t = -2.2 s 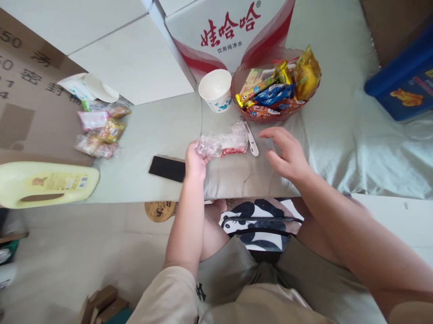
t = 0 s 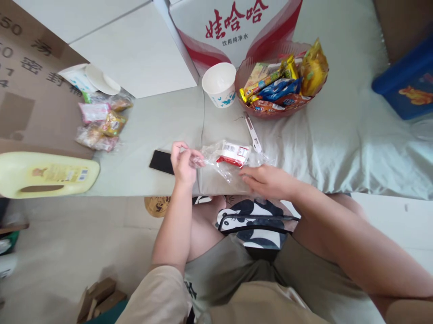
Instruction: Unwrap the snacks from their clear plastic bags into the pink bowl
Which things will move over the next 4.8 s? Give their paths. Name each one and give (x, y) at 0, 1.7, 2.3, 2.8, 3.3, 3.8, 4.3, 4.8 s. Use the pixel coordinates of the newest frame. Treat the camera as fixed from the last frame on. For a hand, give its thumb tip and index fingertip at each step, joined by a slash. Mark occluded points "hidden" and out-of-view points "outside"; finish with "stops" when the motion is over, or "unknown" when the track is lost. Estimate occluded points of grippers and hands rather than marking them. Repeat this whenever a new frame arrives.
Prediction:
clear plastic bag: (225, 160) (230, 151) (230, 152) (230, 155) (229, 153) (239, 153) (241, 160) (247, 171)
red and white snack packet: (233, 155) (341, 84) (318, 77) (303, 73) stops
left hand: (193, 149)/(191, 152) (202, 133)/(200, 141) (203, 127)/(203, 140) (214, 134)/(210, 131) (212, 157)/(208, 148) (201, 161)/(203, 160) (204, 154)/(205, 158) (213, 157)/(212, 144)
right hand: (245, 177)/(239, 179) (321, 95)/(338, 60) (293, 55)/(310, 55) (265, 171)/(260, 158) (267, 178)/(265, 180) (275, 145)/(279, 148) (279, 148)/(283, 136) (284, 177)/(278, 147)

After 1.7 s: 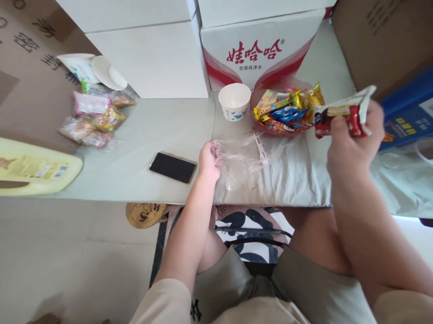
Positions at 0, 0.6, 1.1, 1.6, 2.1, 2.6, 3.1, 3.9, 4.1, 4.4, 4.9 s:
clear plastic bag: (242, 160) (242, 161) (240, 164) (245, 161) (253, 163) (250, 170) (254, 181) (241, 192) (245, 175) (254, 164) (261, 168)
red and white snack packet: (342, 116) (324, 109) (312, 103) stops
left hand: (216, 140)/(214, 147) (219, 135)/(218, 147) (227, 143)/(222, 140) (229, 164)/(225, 154) (214, 167)/(215, 166) (214, 161)/(214, 165) (221, 164)/(221, 152) (241, 169)/(234, 158) (228, 147)/(226, 142) (249, 166)/(248, 164) (245, 163)/(243, 166)
right hand: (329, 122)/(341, 99) (302, 89)/(312, 91) (274, 181)/(268, 169) (279, 188)/(277, 190) (287, 159)/(289, 161) (286, 162)/(288, 152) (288, 189)/(285, 161) (257, 198)/(251, 188) (255, 184)/(253, 184) (260, 167)/(255, 159) (274, 164)/(268, 165)

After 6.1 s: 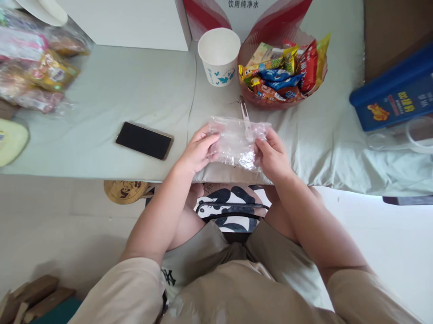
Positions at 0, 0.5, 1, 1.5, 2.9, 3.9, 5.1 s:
clear plastic bag: (237, 142) (240, 137) (249, 133) (226, 121) hidden hidden hidden
clear plastic bag: (51, 71) (51, 71) (51, 71) (51, 71) (46, 70) (160, 71) (237, 138)
yellow snack packet: (51, 71) (51, 71) (51, 71) (51, 71) (46, 70) (162, 77) (233, 141)
left hand: (223, 135)/(221, 132) (226, 139)/(217, 131) (254, 140)/(252, 130) (226, 123)/(220, 122) (88, 100)/(77, 93) (154, 84)/(144, 76) (229, 119)/(226, 121)
right hand: (252, 136)/(250, 138) (249, 142)/(259, 128) (249, 138)/(249, 143) (248, 136)/(248, 138) (238, 159)/(244, 165) (237, 157)/(242, 163) (244, 135)/(251, 121)

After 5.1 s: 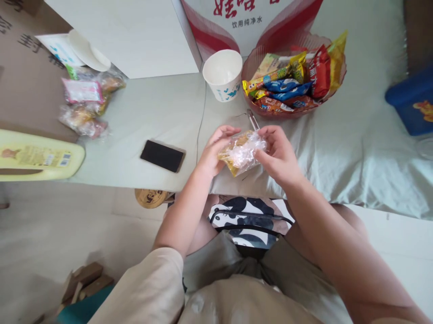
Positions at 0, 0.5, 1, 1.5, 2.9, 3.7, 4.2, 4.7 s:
white utility knife: (254, 123) (254, 123) (259, 133) (256, 134) (255, 135) (258, 140) stops
clear plastic bag: (244, 151) (239, 139) (224, 129) (215, 126) (238, 149) (234, 140) (232, 143) (232, 158)
yellow snack packet: (239, 154) (234, 136) (221, 128) (214, 126) (242, 152) (237, 142) (240, 146) (239, 142)
left hand: (232, 135)/(232, 136) (234, 138)/(222, 120) (231, 137)/(206, 114) (224, 136)/(197, 113) (225, 141)/(223, 148) (196, 135)/(184, 120) (205, 137)/(206, 139) (225, 149)/(222, 152)
right hand: (249, 150)/(257, 134) (247, 149)/(258, 142) (261, 142)/(260, 138) (262, 146)/(257, 136) (265, 141)/(260, 134) (288, 145)/(281, 144) (240, 174)/(239, 180) (245, 164)/(244, 153)

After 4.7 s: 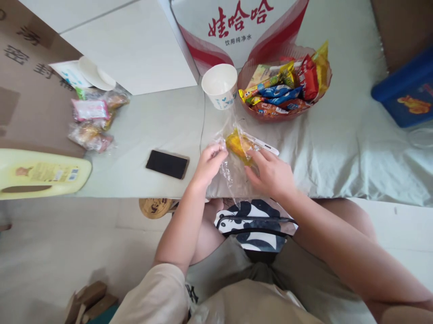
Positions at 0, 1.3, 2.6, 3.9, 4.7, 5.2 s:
clear plastic bag: (235, 160) (192, 151) (198, 161) (242, 143) (230, 157) (234, 189)
yellow snack packet: (240, 146) (267, 140) (261, 59) stops
left hand: (227, 152)/(225, 156) (170, 136)/(176, 158) (189, 149)/(189, 164) (209, 134)/(195, 114) (196, 147)/(192, 149) (206, 139)/(204, 143)
right hand: (247, 166)/(246, 155) (263, 152)/(262, 145) (243, 160)/(245, 139) (291, 129)/(311, 110) (277, 147)/(282, 152) (284, 134)/(278, 148)

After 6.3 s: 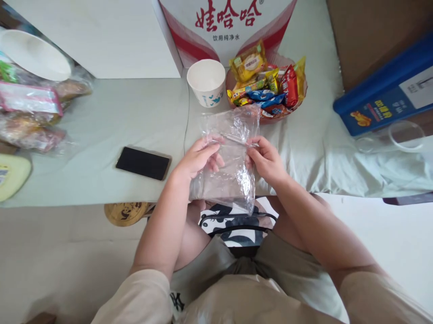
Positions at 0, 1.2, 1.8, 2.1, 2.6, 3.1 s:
clear plastic bag: (229, 157) (237, 152) (235, 151) (233, 158) (229, 151) (228, 135)
left hand: (224, 146)/(224, 143) (224, 153)/(221, 135) (225, 153)/(219, 137) (225, 161)/(222, 141) (218, 152)/(211, 143) (222, 148)/(214, 136)
right hand: (243, 148)/(246, 146) (250, 147)/(263, 123) (248, 145)/(246, 140) (254, 145)/(251, 152) (244, 153)/(250, 139) (241, 150)/(247, 152)

